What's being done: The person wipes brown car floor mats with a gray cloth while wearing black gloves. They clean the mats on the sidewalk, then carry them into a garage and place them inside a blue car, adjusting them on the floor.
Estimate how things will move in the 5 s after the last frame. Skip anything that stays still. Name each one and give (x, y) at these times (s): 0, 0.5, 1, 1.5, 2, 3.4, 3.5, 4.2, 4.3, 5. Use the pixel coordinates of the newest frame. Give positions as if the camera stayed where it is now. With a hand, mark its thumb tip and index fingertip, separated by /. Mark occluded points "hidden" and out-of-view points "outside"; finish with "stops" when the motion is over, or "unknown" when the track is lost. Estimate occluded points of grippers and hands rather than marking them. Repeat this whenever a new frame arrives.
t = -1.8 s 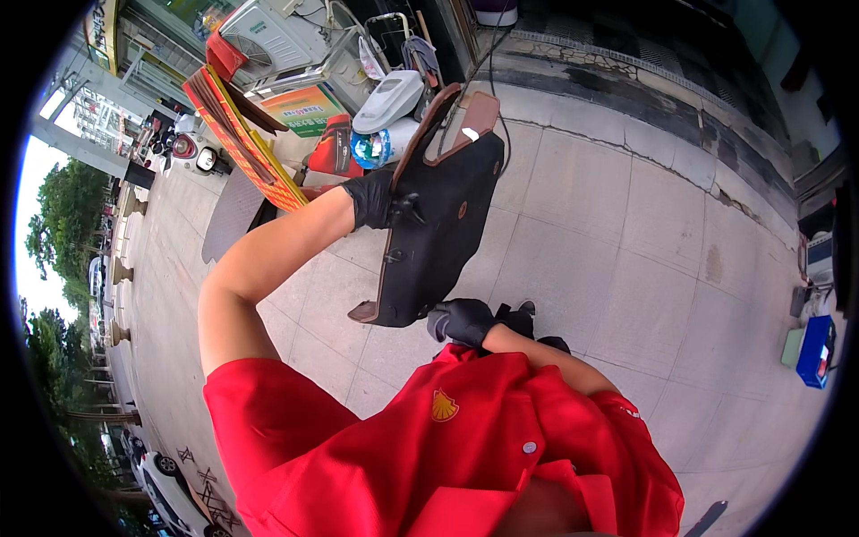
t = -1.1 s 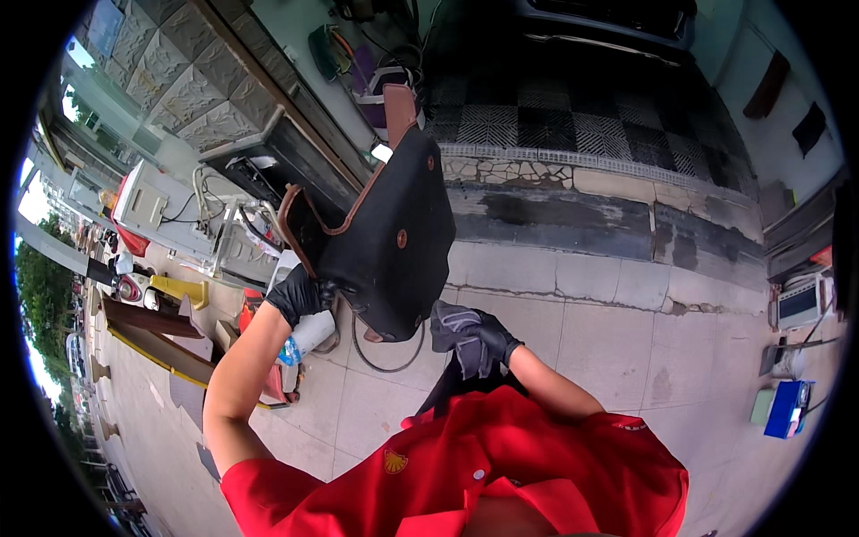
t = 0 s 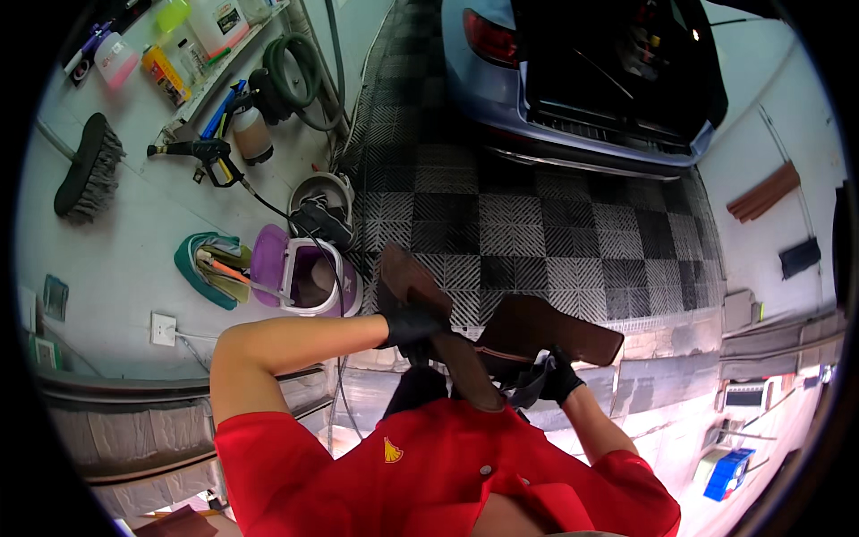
brown car floor mat with black backing: (470, 342) (420, 158) (378, 62) (379, 16) outside outside outside outside outside outside
gray cloth: (530, 380) (449, 205) (385, 100) (380, 34) outside outside outside outside outside outside
left hand: (451, 326)/(444, 342) (389, 147)/(392, 148) (360, 44)/(357, 48) outside outside outside outside outside outside outside
right hand: (555, 344)/(527, 355) (456, 178)/(430, 186) (393, 92)/(379, 89) (386, 31)/(380, 27) outside outside outside outside/(404, 1) outside outside

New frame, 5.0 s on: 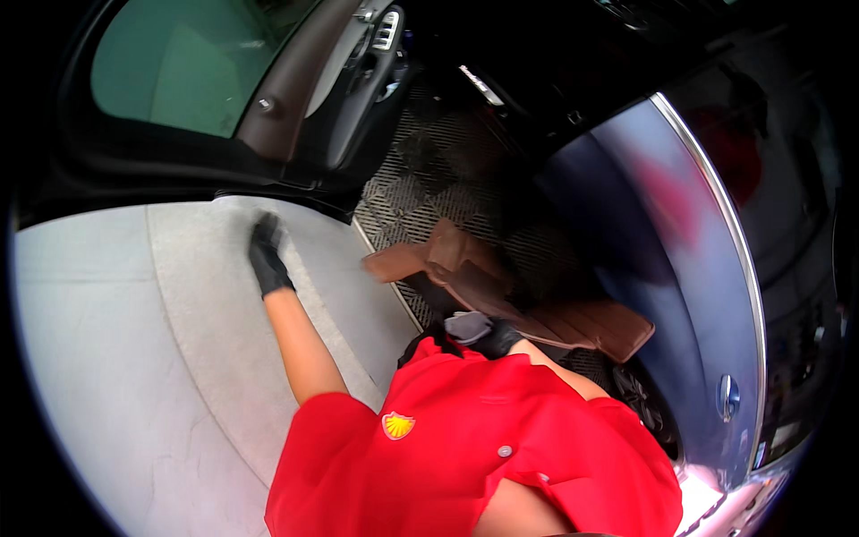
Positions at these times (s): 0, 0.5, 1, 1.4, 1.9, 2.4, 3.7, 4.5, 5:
brown car floor mat with black backing: (497, 298) (465, 297) (478, 218) (514, 134) (538, 61) (543, 43) (549, 15) (545, 57) (544, 53)
gray cloth: (467, 326) (456, 348) (500, 272) (539, 182) (573, 131) (599, 89) (594, 53) hidden hidden
left hand: (257, 227)/(264, 214) (359, 302)/(364, 310) (402, 291)/(418, 296) (445, 197)/(452, 200) (478, 121)/(475, 114) (478, 74)/(475, 65) (471, 33)/(472, 28) (494, 75)/(491, 78) (497, 69)/(494, 68)
right hand: (453, 336)/(452, 333) (439, 336)/(437, 339) (493, 247)/(489, 254) (548, 147)/(544, 146) (612, 60)/(605, 64) (615, 62)/(610, 66) (610, 29)/(609, 32) (596, 60)/(598, 62) (602, 65)/(601, 68)

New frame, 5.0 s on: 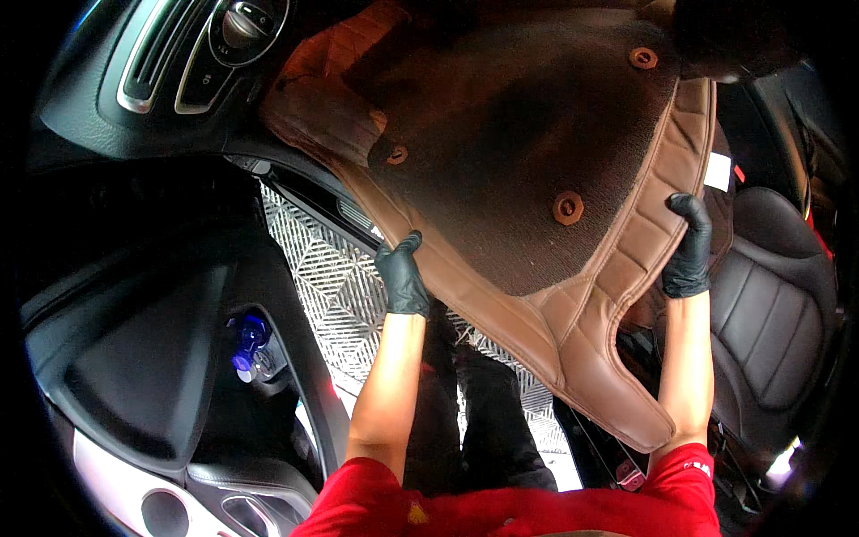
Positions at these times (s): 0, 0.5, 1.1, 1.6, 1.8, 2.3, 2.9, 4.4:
brown car floor mat with black backing: (517, 161) (475, 127) (409, 99) (418, 101) (421, 101) (417, 105) (435, 95) (441, 133)
gray cloth: hidden (667, 162) (545, 108) (559, 120) (557, 119) (456, 224) (489, 306) (498, 469)
left hand: (419, 235)/(409, 223) (364, 187)/(351, 171) (417, 166)/(408, 140) (503, 183)/(485, 140) (503, 177)/(487, 138) (487, 199)/(475, 161) (445, 231)/(431, 192) outside
right hand: (682, 200)/(673, 196) (637, 143)/(625, 135) (522, 107)/(516, 101) (513, 112)/(526, 108) (512, 105)/(528, 100) (465, 246)/(460, 222) (491, 274)/(501, 268) (505, 463)/(507, 438)

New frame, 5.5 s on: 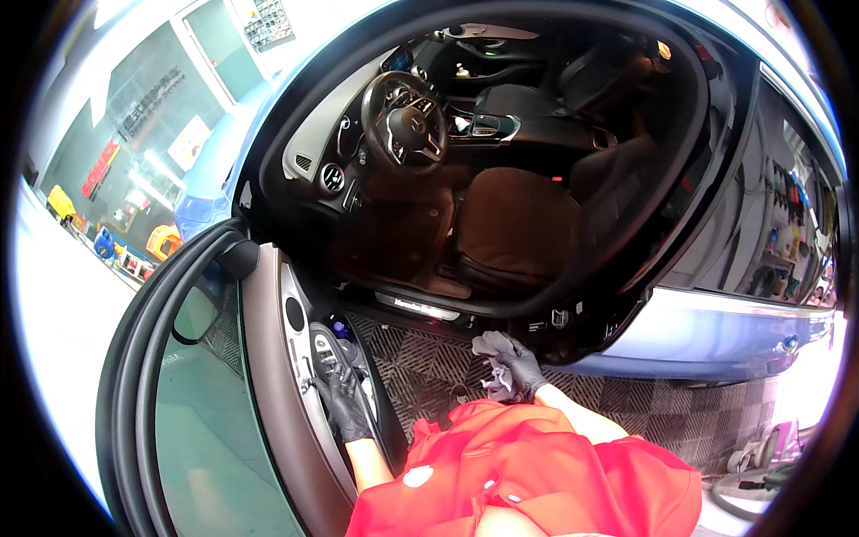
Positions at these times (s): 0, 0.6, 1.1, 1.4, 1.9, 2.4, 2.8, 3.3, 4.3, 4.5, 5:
left hand: (336, 374)/(315, 375) (334, 375)/(316, 376) (327, 375)/(336, 364) (330, 372)/(334, 363) (330, 374)/(330, 366) (338, 373)/(318, 375) stops
right hand: (496, 356)/(500, 333) (495, 349)/(496, 333) (505, 346)/(505, 337) (506, 345)/(503, 348) (504, 343)/(496, 344) (504, 342)/(493, 339) (505, 337)/(495, 337) (506, 338)/(496, 333) (514, 344)/(497, 340) (513, 343)/(497, 339) (507, 337)/(492, 335)

